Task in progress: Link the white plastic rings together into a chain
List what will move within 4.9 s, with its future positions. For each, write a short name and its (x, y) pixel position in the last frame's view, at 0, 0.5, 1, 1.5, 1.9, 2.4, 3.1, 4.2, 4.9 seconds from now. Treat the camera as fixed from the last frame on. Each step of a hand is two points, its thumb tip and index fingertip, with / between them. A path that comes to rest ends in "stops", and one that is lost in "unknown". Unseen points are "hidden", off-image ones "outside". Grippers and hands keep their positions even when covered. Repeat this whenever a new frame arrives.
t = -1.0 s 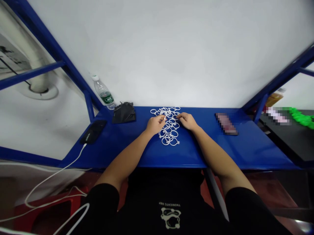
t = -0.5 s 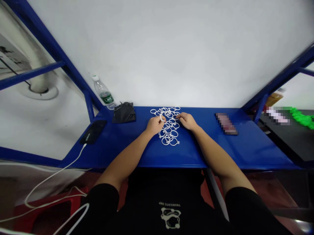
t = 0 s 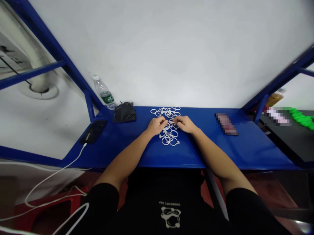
white plastic ring: hidden (159, 113) (160, 117) (161, 116) (163, 119) (172, 120) (176, 122) hidden hidden
left hand: (167, 121)/(165, 124) (160, 118)/(162, 115) (160, 121)/(161, 116) (162, 119)/(163, 118) (162, 120)/(165, 117) (161, 120)/(165, 120) (163, 120)/(166, 119) (168, 121)/(168, 121) (167, 121)/(167, 119)
right hand: (177, 124)/(172, 122) (181, 117)/(176, 115) (175, 122)/(172, 119) (177, 119)/(174, 119) (178, 121)/(175, 123) (178, 122)/(172, 120) (177, 121)/(174, 118) (174, 121)/(175, 120) (171, 123)/(168, 122)

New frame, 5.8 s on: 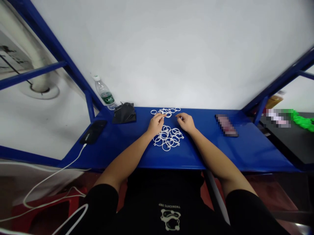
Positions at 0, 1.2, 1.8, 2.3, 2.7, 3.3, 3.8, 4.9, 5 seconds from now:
white plastic ring: (163, 116) (167, 121) (168, 125) hidden hidden hidden hidden hidden hidden
white plastic ring: (154, 112) (154, 112) (154, 112) (155, 110) (154, 110) (154, 114) (158, 113) (161, 114) (161, 114)
white plastic ring: (168, 115) (168, 115) (168, 115) (168, 115) (172, 118) stops
left hand: (163, 118)/(167, 115) (163, 122)/(168, 120) (159, 119)/(160, 114) (160, 119)/(157, 110) (159, 118)/(157, 111) (154, 118)/(156, 117) (162, 116)/(159, 121) (162, 118)/(163, 114) (161, 118)/(163, 114)
right hand: (179, 118)/(175, 117) (177, 121)/(170, 119) (177, 123)/(173, 126) (174, 118)/(171, 116) (172, 121)/(169, 116) (175, 118)/(176, 112) (178, 117)/(174, 111) (178, 116)/(174, 115) (176, 117)/(172, 116)

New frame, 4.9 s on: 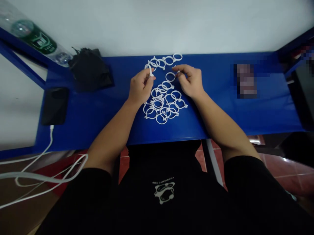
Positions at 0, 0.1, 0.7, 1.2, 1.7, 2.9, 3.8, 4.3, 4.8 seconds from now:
white plastic ring: (150, 70) (150, 71) (153, 75) (161, 82) hidden hidden hidden hidden hidden
white plastic ring: (178, 57) (178, 57) (178, 57) (178, 57) (172, 73) (182, 68) (174, 70) hidden hidden
white plastic ring: (169, 61) (169, 61) (169, 61) (169, 61) (169, 61) (169, 61) (169, 61) (167, 59) (163, 68)
left hand: (152, 77)/(154, 70) (152, 77)/(154, 70) (149, 79)/(157, 77) (160, 86)/(162, 90) (156, 77)/(150, 61) (150, 74)/(153, 73) (162, 86)/(164, 85) (158, 80)/(160, 83) (157, 77)/(153, 65)
right hand: (178, 73)/(172, 70) (175, 75)/(169, 72) (177, 79)/(170, 81) (179, 74)/(174, 64) (178, 69)/(173, 65) (183, 73)/(177, 71) (180, 77)/(174, 74) (160, 62)/(165, 55) (160, 71)/(160, 68)

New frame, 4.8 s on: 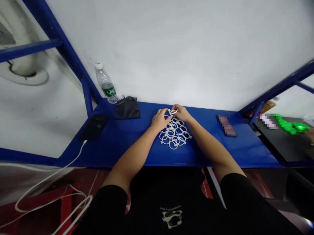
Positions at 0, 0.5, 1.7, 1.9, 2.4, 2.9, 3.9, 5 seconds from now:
white plastic ring: (174, 112) (189, 117) (187, 118) (186, 118) (184, 119) (181, 123) hidden hidden
white plastic ring: (169, 112) (173, 119) (171, 116) (173, 118) hidden hidden hidden hidden
left hand: (170, 116)/(168, 109) (174, 121)/(177, 117) (170, 118)/(175, 118) (169, 120)/(175, 122) (178, 122)/(179, 118) (180, 125)/(181, 124) (176, 115)/(174, 115) (171, 118)/(175, 116)
right hand: (172, 113)/(172, 111) (185, 116)/(186, 115) (187, 113)/(188, 114) (187, 114)/(188, 114) (184, 117)/(185, 117) (178, 125)/(177, 118) (180, 120)/(179, 117) (187, 118)/(180, 117)

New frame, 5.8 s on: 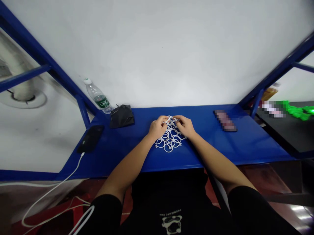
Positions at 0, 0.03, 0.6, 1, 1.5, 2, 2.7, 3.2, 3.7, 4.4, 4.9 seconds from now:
white plastic ring: hidden hidden hidden hidden (171, 125) (171, 122) (171, 121) (172, 124) (173, 125) (175, 116) (179, 116)
left hand: (164, 124)/(169, 119) (165, 124)/(169, 120) (171, 128)/(169, 120) (171, 129)/(170, 122) (169, 125)/(169, 128) (169, 123)/(170, 123) (170, 124)/(170, 123) (170, 123)/(171, 123) (170, 124)/(171, 125) (167, 121)/(169, 117) (165, 127)/(167, 126)
right hand: (177, 121)/(172, 118) (176, 121)/(172, 119) (169, 129)/(168, 119) (170, 130)/(167, 121) (170, 130)/(169, 125) (172, 124)/(171, 123) (173, 124)/(172, 124) (173, 123)/(172, 123) (173, 124)/(174, 125) (174, 120)/(174, 121) (177, 121)/(175, 119)

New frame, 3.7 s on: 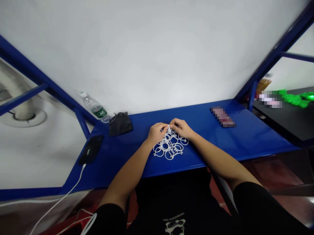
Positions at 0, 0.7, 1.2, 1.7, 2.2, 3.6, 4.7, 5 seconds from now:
white plastic ring: (169, 127) (171, 119) (175, 117) (175, 114) stops
white plastic ring: hidden hidden hidden (166, 127) (168, 123) (173, 125) (171, 117) (171, 117)
left hand: (167, 126)/(169, 127) (164, 124)/(166, 120) (163, 129)/(166, 128) (164, 127)/(166, 126) (167, 125)/(169, 125) (169, 132)/(172, 130) (168, 129)/(169, 127) (168, 129)/(168, 129)
right hand: (170, 126)/(171, 127) (171, 122)/(171, 123) (174, 123)/(173, 120) (168, 129)/(167, 126) (169, 125)/(167, 124) (173, 124)/(173, 125) (171, 126)/(169, 128) (170, 128)/(168, 129)

